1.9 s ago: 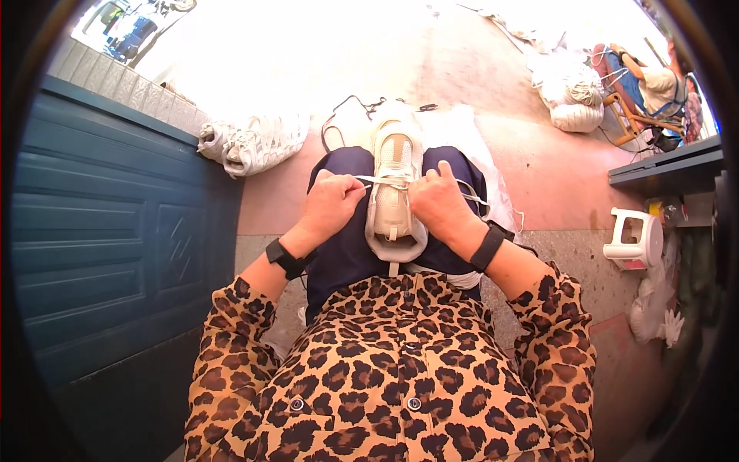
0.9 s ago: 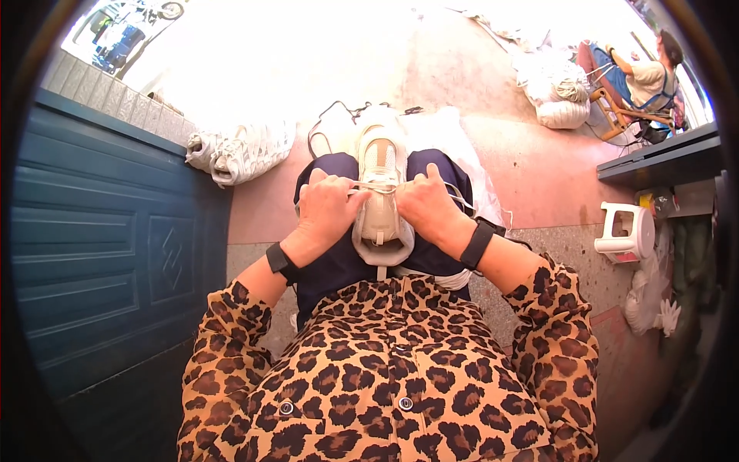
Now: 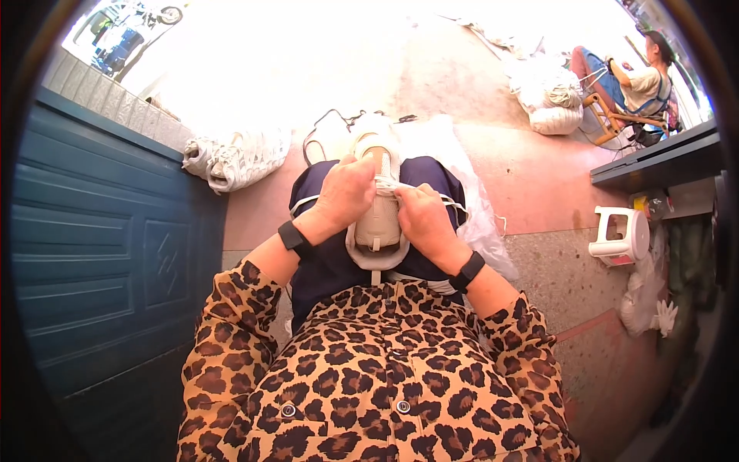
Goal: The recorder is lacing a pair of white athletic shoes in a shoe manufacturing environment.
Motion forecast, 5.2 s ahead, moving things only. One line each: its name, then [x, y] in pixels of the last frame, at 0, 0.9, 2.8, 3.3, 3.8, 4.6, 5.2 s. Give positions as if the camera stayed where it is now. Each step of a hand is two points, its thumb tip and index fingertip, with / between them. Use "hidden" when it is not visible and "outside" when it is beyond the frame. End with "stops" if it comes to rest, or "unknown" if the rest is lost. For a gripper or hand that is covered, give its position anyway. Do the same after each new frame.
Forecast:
white flat shoelace: [387, 186] [399, 200] [376, 186] [386, 192] [380, 194] [377, 200] [375, 196]
left hand: [376, 183]/[370, 183] [363, 180]/[357, 173] [347, 181]/[349, 177] [356, 182]/[365, 177] [220, 99]/[220, 112] [344, 205]/[345, 213] [346, 202]/[343, 202]

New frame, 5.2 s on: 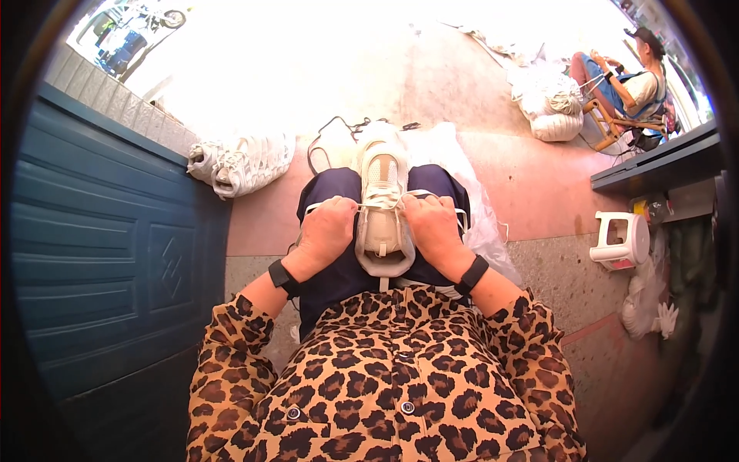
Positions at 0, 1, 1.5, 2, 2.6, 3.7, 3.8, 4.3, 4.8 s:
white flat shoelace: [382, 201] [397, 200] [391, 191] [397, 205] [383, 197] [392, 201] [390, 204] [382, 202] [381, 203]
left hand: [354, 207]/[351, 207] [387, 210]/[386, 206] [405, 163]/[400, 154] [382, 197]/[381, 184] [343, 208]/[342, 207] [375, 180]/[375, 200] [363, 165]/[366, 189] [129, 132]/[139, 131] [368, 217]/[370, 211]

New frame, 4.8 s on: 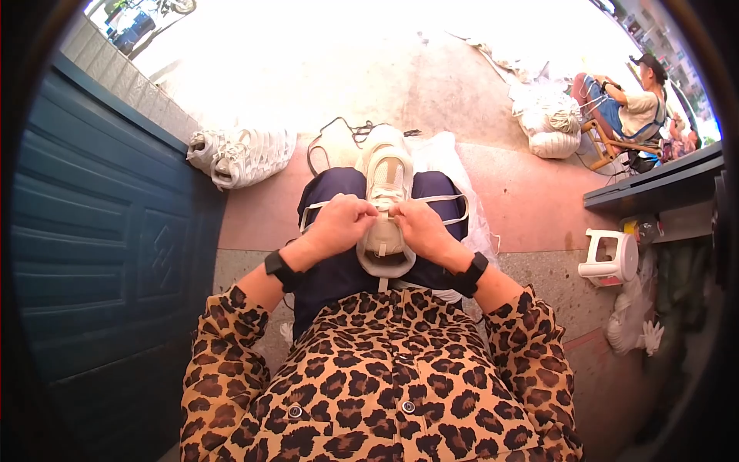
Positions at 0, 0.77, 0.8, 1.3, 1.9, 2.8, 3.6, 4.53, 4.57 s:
left hand: [372, 219]/[373, 213] [377, 206]/[379, 212] [372, 204]/[375, 210] [370, 205]/[367, 208] [376, 210]/[376, 219] [387, 212]/[378, 216] [276, 164]/[282, 168] [360, 221]/[360, 210] [360, 220]/[360, 210]
right hand: [398, 219]/[395, 213] [385, 207]/[387, 209] [394, 201]/[392, 203] [405, 205]/[401, 204] [403, 201]/[397, 201] [406, 215]/[402, 204] [501, 209]/[494, 208] [392, 220]/[386, 210] [394, 220]/[387, 209]

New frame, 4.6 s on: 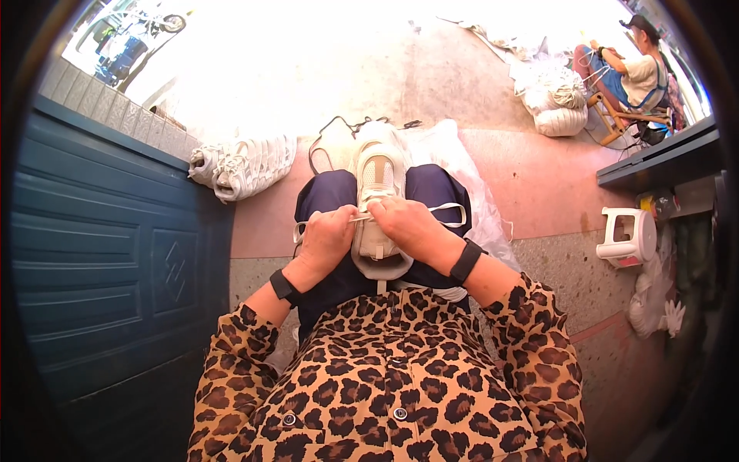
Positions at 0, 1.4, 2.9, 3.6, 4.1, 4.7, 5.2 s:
left hand: [353, 223]/[352, 213] [190, 157]/[195, 159] [262, 183]/[263, 191] [353, 218]/[352, 214] [332, 217]/[323, 223] [179, 155]/[187, 151] [347, 222]/[347, 220]
right hand: [386, 220]/[378, 209] [404, 219]/[396, 213] [411, 219]/[410, 217] [392, 217]/[389, 211] [386, 208]/[391, 203] [409, 226]/[406, 222] [411, 225]/[409, 221]

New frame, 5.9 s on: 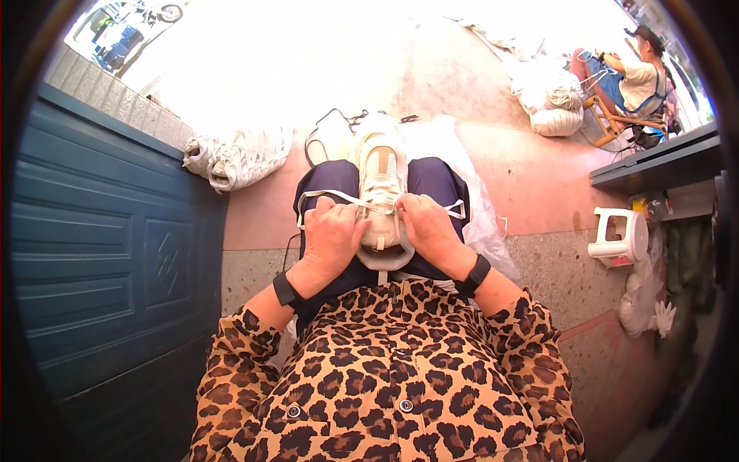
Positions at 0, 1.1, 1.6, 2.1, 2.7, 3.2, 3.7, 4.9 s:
white flat shoelace: [380, 201] [377, 200] [383, 201] [382, 195] [385, 209] [390, 209] [397, 213] [385, 205]
left hand: [360, 221]/[356, 212] [404, 169]/[398, 152] [349, 198]/[365, 182] [348, 211]/[344, 211] [397, 219]/[410, 202] [396, 143]/[395, 146] [426, 166]/[423, 176] [365, 235]/[366, 224]
right hand: [403, 214]/[402, 209] [396, 212]/[394, 204] [454, 161]/[442, 156] [370, 217]/[371, 215] unknown

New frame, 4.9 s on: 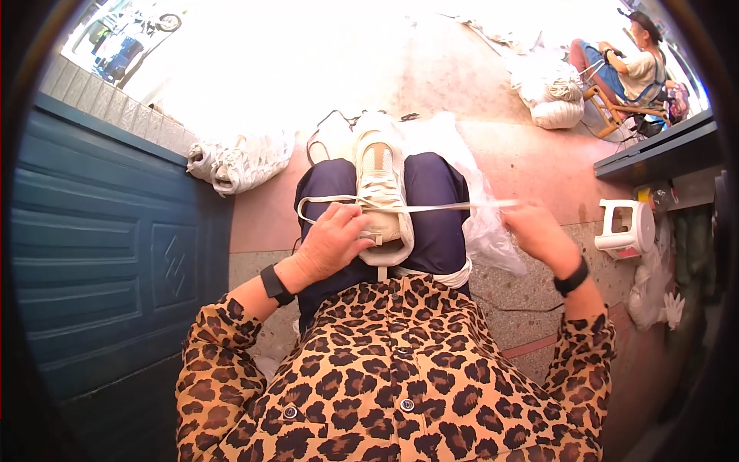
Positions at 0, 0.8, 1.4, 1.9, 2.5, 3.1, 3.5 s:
left hand: [363, 232]/[364, 220] [346, 217]/[345, 216] [363, 219]/[357, 221] [356, 221]/[352, 215] [360, 188]/[355, 189] [367, 195]/[368, 193] [340, 213]/[340, 213]
right hand: [506, 232]/[502, 230] [416, 221]/[412, 214] [399, 222]/[407, 217] [418, 214]/[414, 206] [412, 222]/[405, 212] [533, 111]/[521, 96] [371, 236]/[368, 250]

